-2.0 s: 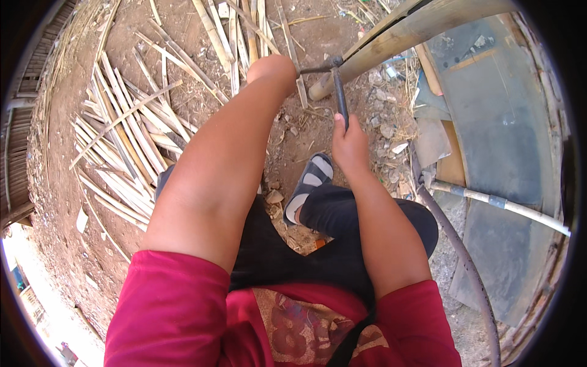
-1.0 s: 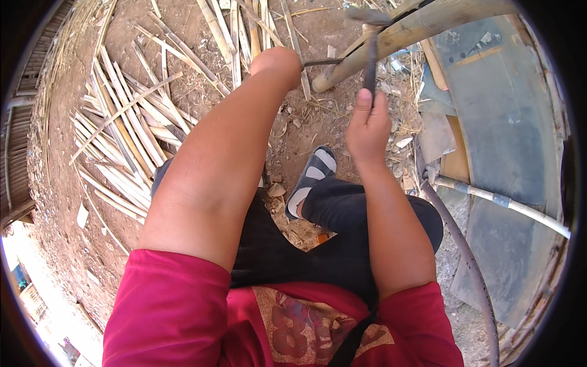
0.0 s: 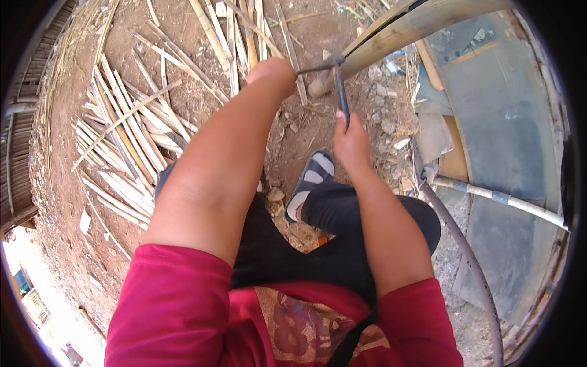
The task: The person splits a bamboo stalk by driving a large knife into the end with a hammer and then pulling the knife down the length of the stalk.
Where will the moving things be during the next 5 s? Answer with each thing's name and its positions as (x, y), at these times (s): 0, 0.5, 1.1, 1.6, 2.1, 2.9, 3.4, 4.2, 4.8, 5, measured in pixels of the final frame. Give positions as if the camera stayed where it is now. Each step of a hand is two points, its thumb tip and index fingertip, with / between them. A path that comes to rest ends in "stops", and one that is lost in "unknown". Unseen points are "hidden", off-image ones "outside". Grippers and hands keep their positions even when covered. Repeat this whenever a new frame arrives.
large dark knife: (308, 70) (317, 74) (314, 67) (306, 72) (306, 70) (302, 68) stops
metal hammer: (341, 90) (336, 85) (361, 74) (338, 93) (337, 82) (412, 110) (382, 73) (373, 72) (397, 53) (364, 76)
thick bamboo stalk: (396, 31) (411, 47) (392, 34) (384, 36) (373, 40) (357, 37) (346, 34) (345, 43) (339, 47) (346, 42)
left hand: (289, 83)/(281, 80) (293, 87)/(289, 83) (284, 82)/(284, 80) (286, 87)/(278, 82) (277, 85)/(275, 83) (272, 86)/(266, 82) (265, 81)/(260, 77) (265, 82)/(261, 78) (262, 84)/(258, 80) (264, 81)/(261, 76)
right hand: (342, 109)/(345, 122) (336, 108)/(340, 118) (349, 103)/(352, 110) (337, 116)/(343, 124) (339, 108)/(345, 116) (428, 126)/(433, 141) (383, 88)/(382, 99) (376, 89)/(377, 101) (388, 76)/(385, 87) (366, 91)/(369, 102)

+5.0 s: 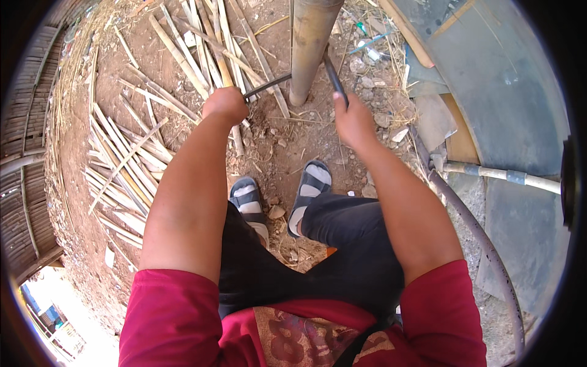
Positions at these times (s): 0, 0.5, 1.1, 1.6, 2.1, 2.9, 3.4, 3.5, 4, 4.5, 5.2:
metal hammer: (334, 77) (356, 55) (361, 48) (334, 77) (331, 80) (336, 76) (335, 79) (341, 55) (360, 30) (372, 24) (341, 54)
thick bamboo stalk: (310, 44) (304, 46) (299, 54) (304, 50) (306, 47) (307, 46) (307, 41) (306, 43) (303, 48) (302, 50) (298, 48)
right hand: (338, 93)/(346, 103) (357, 77)/(359, 91) (350, 79)/(358, 86) (342, 97)/(351, 106) (338, 93)/(348, 101) (341, 96)/(353, 104) (337, 96)/(348, 106) (346, 78)/(355, 87) (358, 63)/(360, 73) (358, 56)/(360, 68) (345, 79)/(354, 88)

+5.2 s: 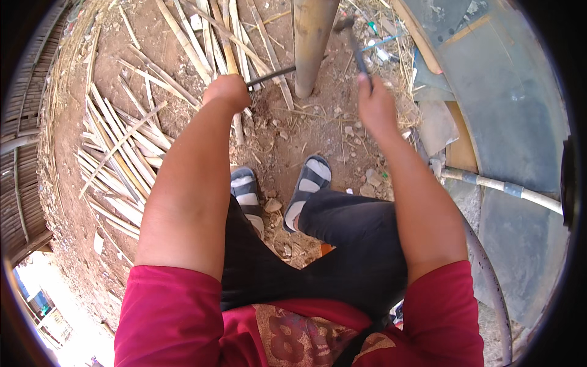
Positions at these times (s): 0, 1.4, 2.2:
large dark knife: (273, 74) (298, 23) (140, 19)
metal hammer: (357, 51) (427, 139) (403, 40)
thick bamboo stalk: (312, 40) outside (158, 108)
left hand: (238, 99)/(236, 95) (296, 44)/(284, 58) (156, 58)/(146, 87)
right hand: (359, 77)/(365, 87) (429, 122)/(424, 130) (406, 38)/(394, 54)

